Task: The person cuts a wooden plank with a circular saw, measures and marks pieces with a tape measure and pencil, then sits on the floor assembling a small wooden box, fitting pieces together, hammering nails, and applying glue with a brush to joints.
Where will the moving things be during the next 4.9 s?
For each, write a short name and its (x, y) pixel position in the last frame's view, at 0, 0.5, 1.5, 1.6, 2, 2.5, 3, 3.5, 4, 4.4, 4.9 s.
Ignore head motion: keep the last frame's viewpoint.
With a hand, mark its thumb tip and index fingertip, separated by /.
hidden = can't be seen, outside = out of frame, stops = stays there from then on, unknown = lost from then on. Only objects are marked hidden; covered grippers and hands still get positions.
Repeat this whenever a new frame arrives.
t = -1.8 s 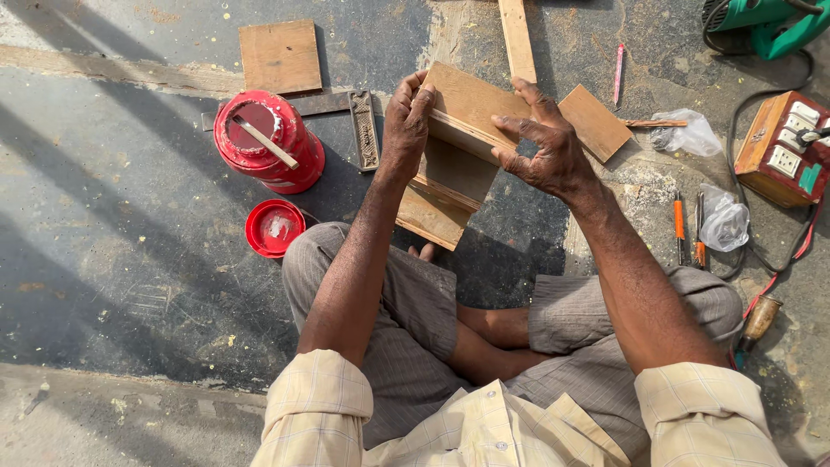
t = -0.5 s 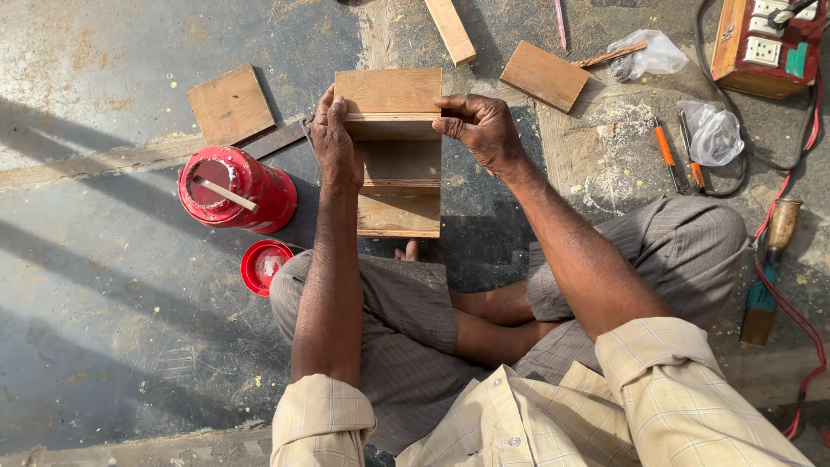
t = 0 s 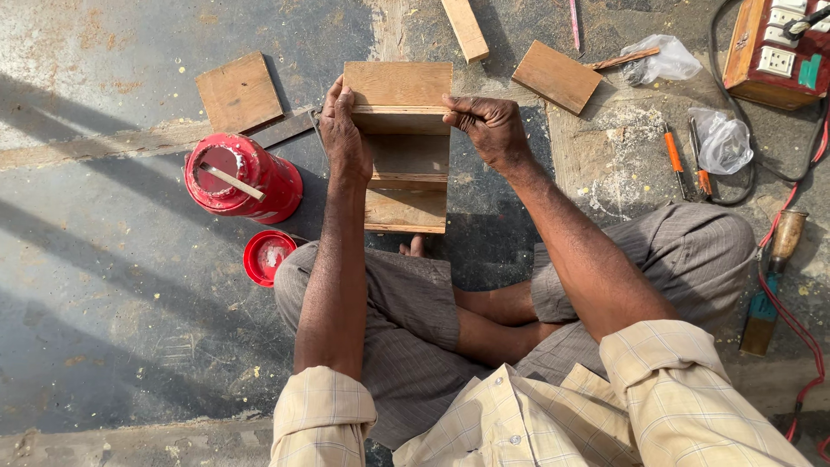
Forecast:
stepped wooden box assembly: (406, 173) (405, 172) (414, 171) (414, 170) (410, 171) (419, 169) (430, 181) (434, 182) (435, 178) (435, 178) (420, 168)
left hand: (346, 83)/(345, 62) (340, 82)/(339, 63) (349, 82)/(347, 63) (349, 83)/(348, 63) (348, 82)/(349, 62) (355, 101)/(344, 83) (459, 131)/(359, 94) (456, 122)/(382, 91) (447, 120)/(365, 90) (440, 114)/(375, 88) (358, 79)/(366, 71)
right hand: (436, 115)/(434, 98) (435, 115)/(430, 96) (442, 95)/(457, 54) (442, 97)/(457, 52) (440, 97)/(456, 54) (450, 96)/(464, 53) (454, 91)/(466, 51) stops

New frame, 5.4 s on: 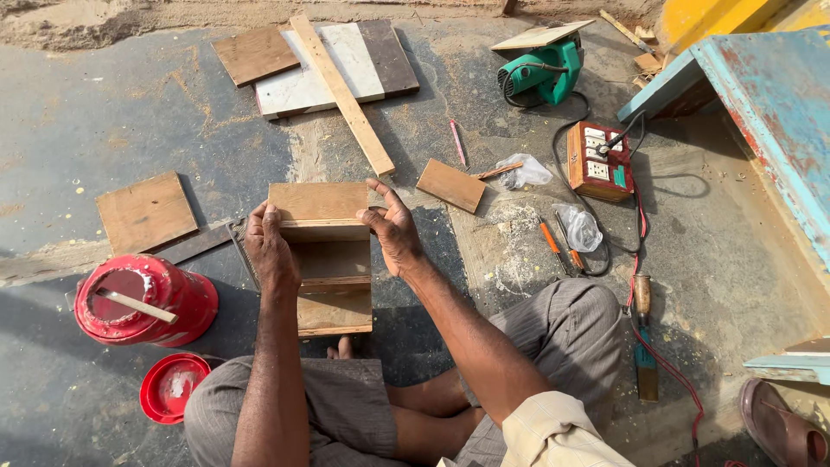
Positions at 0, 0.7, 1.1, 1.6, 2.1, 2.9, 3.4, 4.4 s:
stepped wooden box assembly: (333, 278) (364, 258) (354, 266) stops
small rectangular plywood piece: (318, 202) (355, 186) (343, 191) (338, 194) stops
left hand: (268, 206)/(274, 199) (304, 194)/(307, 179) (294, 202)/(298, 185) (289, 205)/(291, 188) (291, 221)/(286, 204) (302, 219)/(294, 210) (294, 207)/(289, 211) (290, 210)/(286, 214)
right hand: (356, 212)/(366, 175) (392, 200)/(395, 164) (392, 206)/(391, 171) (383, 209)/(386, 173) (389, 207)/(389, 171) (388, 208)/(388, 173) (388, 208)/(389, 173) (383, 203)/(385, 174)

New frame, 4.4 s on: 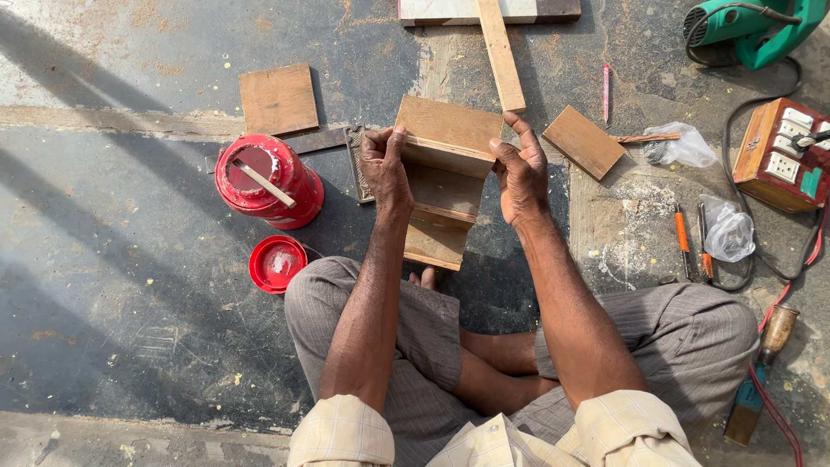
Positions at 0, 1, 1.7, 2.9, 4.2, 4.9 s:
small rectangular plywood piece: (449, 126) (445, 120) (460, 117) (453, 124) (450, 116) (432, 118)
left hand: (398, 130)/(393, 134) (401, 130)/(399, 109) (389, 125)/(403, 114) (402, 126)/(401, 117) (398, 120)/(398, 129) (371, 124)/(371, 135)
right hand: (494, 146)/(505, 115) (482, 145)/(493, 78) (477, 96)/(474, 96) (473, 116)/(476, 93) (483, 161)/(494, 125) (472, 157)/(477, 121)

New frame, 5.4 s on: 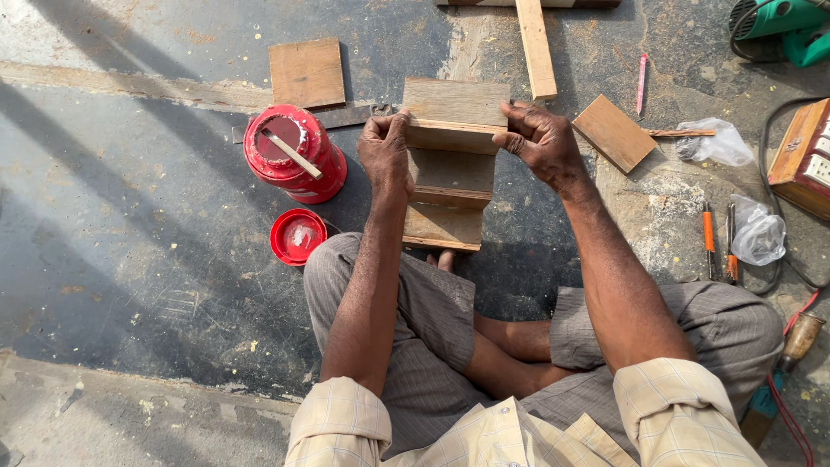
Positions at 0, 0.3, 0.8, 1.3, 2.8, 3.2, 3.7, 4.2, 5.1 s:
right hand: (498, 140)/(503, 108) (506, 121)/(504, 112) (505, 132)/(510, 111) (512, 120)/(515, 107) stops

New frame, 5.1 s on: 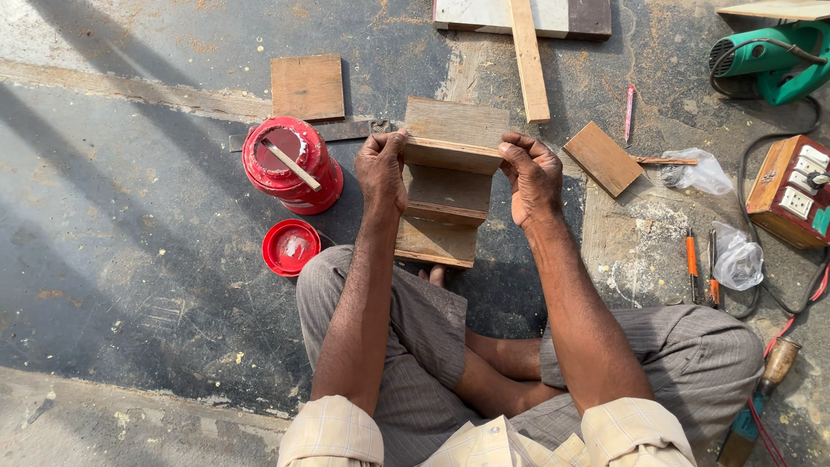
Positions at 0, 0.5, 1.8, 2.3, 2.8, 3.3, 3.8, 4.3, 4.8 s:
stepped wooden box assembly: (444, 205) (442, 202) (450, 206) (452, 205) (483, 183) (485, 183) (465, 209) (458, 215) (409, 218)
small rectangular plywood piece: (456, 123) (453, 120) (459, 123) (462, 124) (471, 100) (472, 100) (476, 127) (512, 137) (566, 201)
left hand: (400, 130)/(395, 137) (394, 130)/(389, 137) (401, 136)/(396, 142) (406, 136)/(401, 142) (448, 113)/(449, 125) (449, 113)/(449, 125) (418, 138)/(417, 145) (443, 125)/(440, 142) (496, 169)/(479, 172)
right hand: (503, 146)/(505, 135) (498, 139)/(499, 131) (507, 134)/(511, 141) (508, 137)/(514, 135) (516, 133)/(524, 119) (521, 138)/(526, 113) (531, 145)/(530, 115) (543, 169)/(548, 153) (577, 240)/(603, 244)

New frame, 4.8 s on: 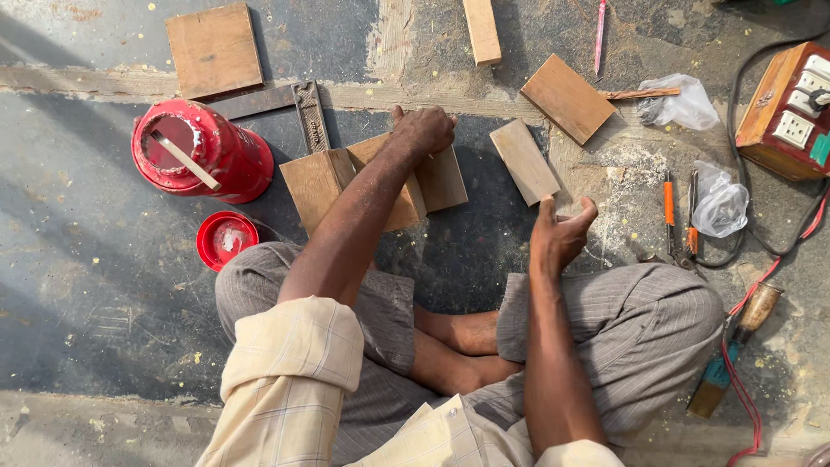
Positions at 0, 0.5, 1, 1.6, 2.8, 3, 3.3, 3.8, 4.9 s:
stepped wooden box assembly: (370, 185) (364, 170) (367, 134) (338, 137) (367, 133) (375, 131) (383, 129) (385, 127) (399, 126)
left hand: (458, 120)/(441, 124) (453, 140)/(440, 113) (438, 166)/(443, 143) (416, 168)/(429, 143) (439, 170)/(449, 144) (445, 167)/(455, 142) (451, 166)/(460, 138) (452, 165)/(463, 138) (472, 155)/(473, 132)
right hand: (548, 194)/(578, 195) (448, 191)/(448, 190) (441, 189)/(443, 187) (694, 206)/(692, 204) (697, 204)/(701, 202) (700, 203)/(706, 202) (719, 206)/(723, 202) (704, 205)/(711, 208) (652, 152)/(653, 153)

